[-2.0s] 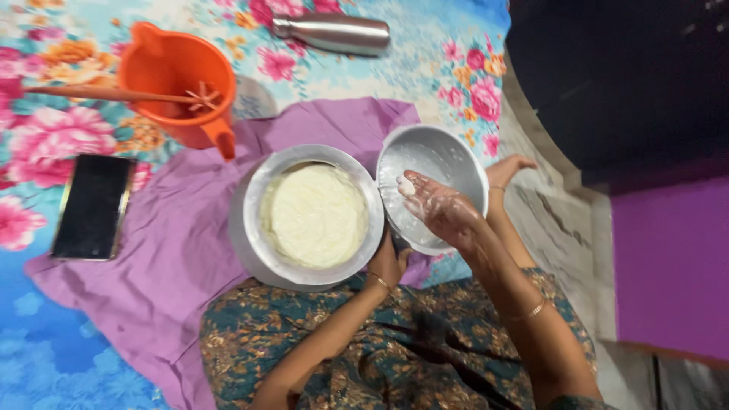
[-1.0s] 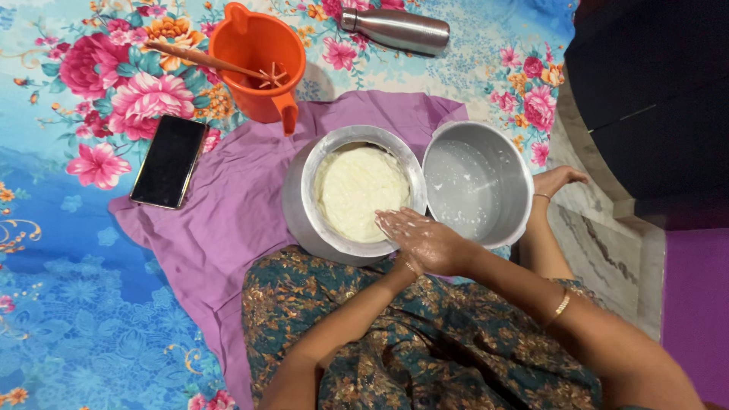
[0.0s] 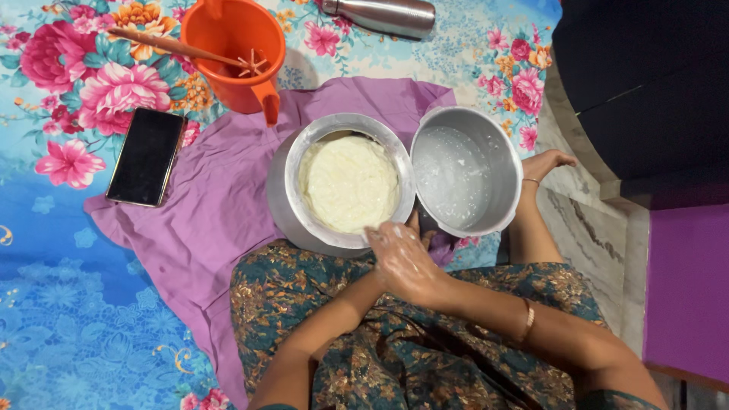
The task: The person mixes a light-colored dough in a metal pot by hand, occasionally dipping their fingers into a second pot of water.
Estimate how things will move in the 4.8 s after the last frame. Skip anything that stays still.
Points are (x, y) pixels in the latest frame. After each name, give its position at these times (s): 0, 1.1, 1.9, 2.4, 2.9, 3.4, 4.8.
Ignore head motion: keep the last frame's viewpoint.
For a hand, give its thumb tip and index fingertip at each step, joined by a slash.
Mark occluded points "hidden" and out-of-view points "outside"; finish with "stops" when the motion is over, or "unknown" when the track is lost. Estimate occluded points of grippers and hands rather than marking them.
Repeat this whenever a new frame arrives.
left hand: (429, 241)/(425, 230) (421, 255)/(398, 217) (461, 275)/(424, 237) (460, 244)/(434, 209) (464, 246)/(434, 200) (466, 245)/(438, 200) (469, 242)/(440, 197)
right hand: (389, 259)/(369, 225) (437, 174)/(420, 160) (464, 175)/(460, 170) (449, 195)/(435, 182) (446, 194)/(443, 188) (442, 207)/(437, 200) (447, 156)/(447, 149)

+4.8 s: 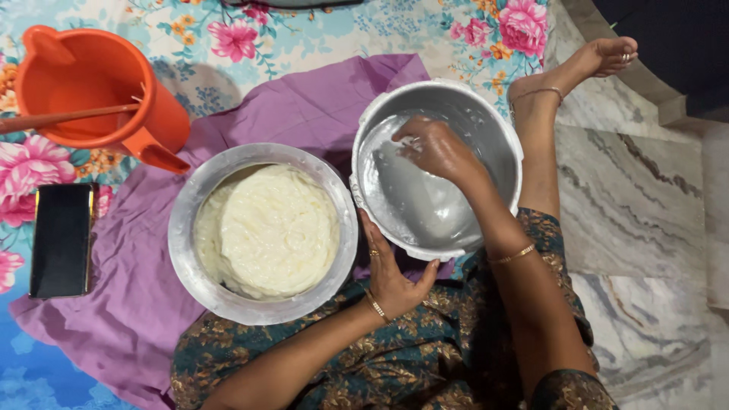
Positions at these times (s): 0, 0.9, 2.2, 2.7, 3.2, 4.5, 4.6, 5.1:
left hand: (434, 260)/(370, 226) (435, 259)/(369, 219) (447, 271)/(438, 246) (430, 267)/(371, 224) (426, 264)/(383, 219) (415, 248)/(376, 212) (415, 247)/(377, 209) (412, 243)/(371, 203)
right hand: (399, 149)/(398, 139) (430, 145)/(426, 130) (262, 220)/(264, 216) (476, 148)/(477, 145) (481, 180)/(487, 174) (534, 242)/(500, 235) (555, 220)/(517, 237) (489, 213)/(503, 209)

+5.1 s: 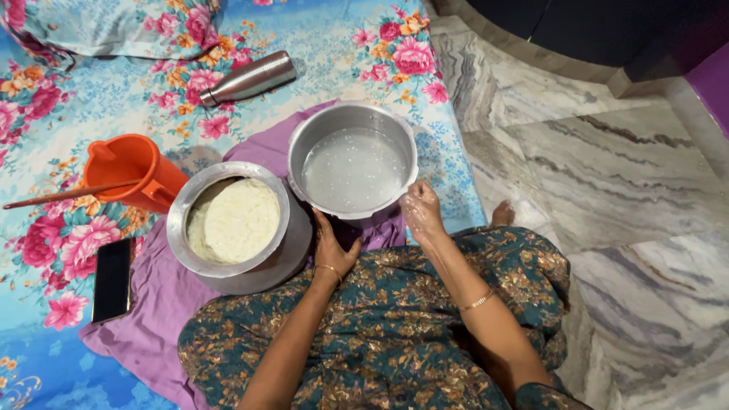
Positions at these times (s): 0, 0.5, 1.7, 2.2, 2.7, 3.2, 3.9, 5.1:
left hand: (360, 241)/(310, 209) (362, 243)/(311, 212) (363, 243)/(311, 214) (365, 244)/(312, 213) (367, 241)/(313, 213) (366, 239)/(313, 211) (422, 260)/(415, 216) (376, 271)/(373, 247)
right hand: (404, 197)/(413, 191) (389, 164)/(380, 161) (397, 232)/(393, 195) (412, 225)/(409, 227) (422, 237)/(414, 240) (422, 189)/(408, 174) (431, 184)/(434, 156) (368, 240)/(357, 230)

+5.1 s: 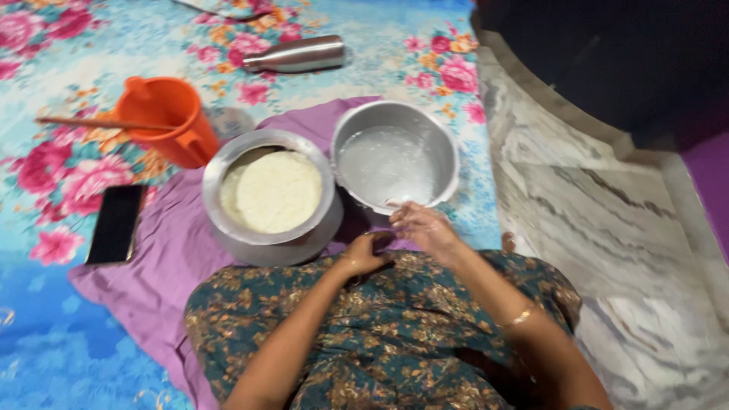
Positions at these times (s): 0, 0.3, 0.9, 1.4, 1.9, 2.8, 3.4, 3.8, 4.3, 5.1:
left hand: (392, 258)/(390, 235) (393, 239)/(388, 226) (392, 240)/(384, 232) (390, 233)/(379, 226) (388, 236)/(378, 221) (386, 239)/(377, 220) (392, 241)/(382, 219) (396, 247)/(385, 217) (392, 220)/(380, 218) (393, 223)/(356, 203)
right hand: (402, 223)/(391, 212) (351, 171)/(366, 181) (351, 159)/(349, 159) (431, 167)/(430, 172) (398, 215)/(408, 177) (417, 236)/(413, 238) (448, 228)/(435, 197) (399, 246)/(391, 204) (334, 164)/(340, 163) (398, 142)/(399, 137)

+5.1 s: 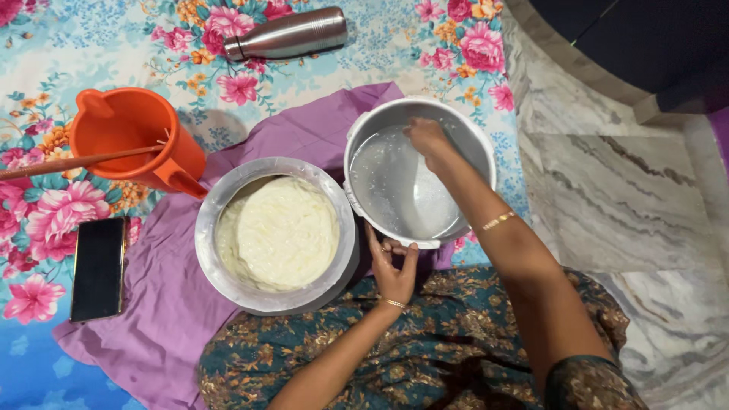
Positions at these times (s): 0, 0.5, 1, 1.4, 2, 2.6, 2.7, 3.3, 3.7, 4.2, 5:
left hand: (413, 246)/(367, 221) (419, 246)/(374, 221) (419, 246)/(374, 220) (418, 246)/(371, 219) (419, 242)/(372, 214) (422, 249)/(376, 220) (423, 246)/(376, 219) (426, 251)/(377, 222) (436, 256)/(427, 246) (433, 254)/(416, 238) (434, 250)/(388, 220)
right hand: (407, 129)/(407, 121) (363, 152)/(367, 153) (363, 201)/(366, 200) (394, 190)/(393, 199) (464, 112)/(463, 133) (434, 142)/(446, 148) (418, 138)/(423, 136) (297, 215)/(273, 210) (305, 249)/(271, 239) (302, 271)/(285, 247) (435, 170)/(435, 159)

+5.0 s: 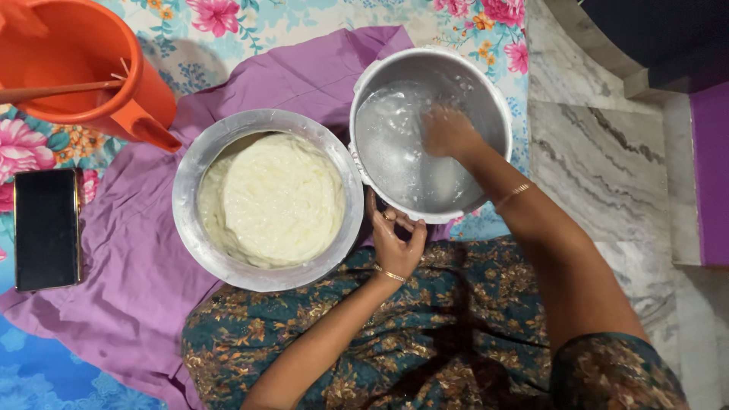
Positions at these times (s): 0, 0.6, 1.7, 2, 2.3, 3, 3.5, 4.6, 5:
left hand: (421, 221)/(372, 185) (419, 221)/(372, 188) (418, 218)/(372, 183) (418, 217)/(371, 185) (420, 218)/(374, 186) (409, 244)/(360, 211) (409, 273)/(397, 253) (418, 249)/(359, 211) (414, 246)/(388, 203)
right hand: (421, 131)/(421, 118) (381, 195)/(379, 199) (382, 139)/(377, 153) (391, 131)/(397, 100) (390, 167)/(396, 144) (367, 84)/(344, 102) (372, 204)/(379, 194) (499, 125)/(465, 139) (468, 119)/(468, 113)

